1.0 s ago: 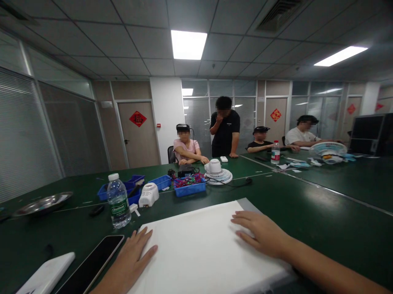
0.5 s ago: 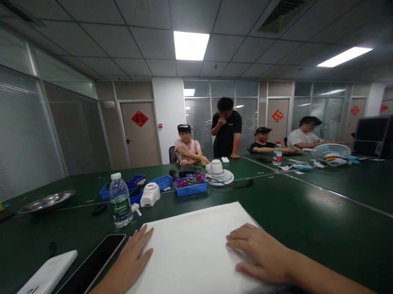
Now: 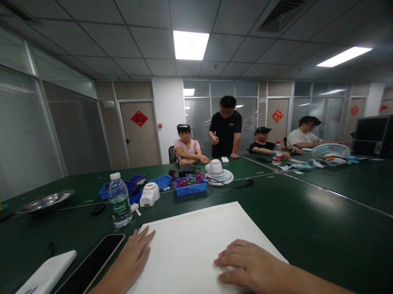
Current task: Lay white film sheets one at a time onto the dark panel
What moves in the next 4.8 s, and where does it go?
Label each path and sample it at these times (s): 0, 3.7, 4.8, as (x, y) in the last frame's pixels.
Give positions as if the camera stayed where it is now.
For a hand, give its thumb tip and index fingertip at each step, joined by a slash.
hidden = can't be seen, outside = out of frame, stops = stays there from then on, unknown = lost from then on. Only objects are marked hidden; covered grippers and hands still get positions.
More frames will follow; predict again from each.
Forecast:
opaque white sheet: (200, 249) (344, 214) (344, 214)
left hand: (150, 247)/(153, 233) (153, 245)/(158, 234) (137, 241)/(150, 231)
right hand: outside/(216, 285) outside/(231, 286) (260, 210)/(253, 199)

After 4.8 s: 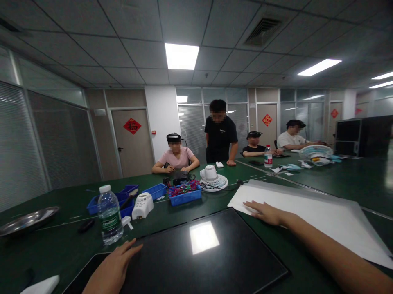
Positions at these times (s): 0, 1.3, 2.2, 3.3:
translucent white film sheet: (307, 214) (310, 212) (203, 257) (190, 261)
translucent white film sheet: hidden hidden (309, 209) (276, 237)
left hand: (127, 259)/(141, 246) (147, 263)/(150, 249) (148, 267)/(153, 248) (149, 264)/(151, 250)
right hand: (252, 215)/(245, 204) (248, 216)/(251, 214) (229, 230)/(222, 223) (226, 238)/(226, 235)

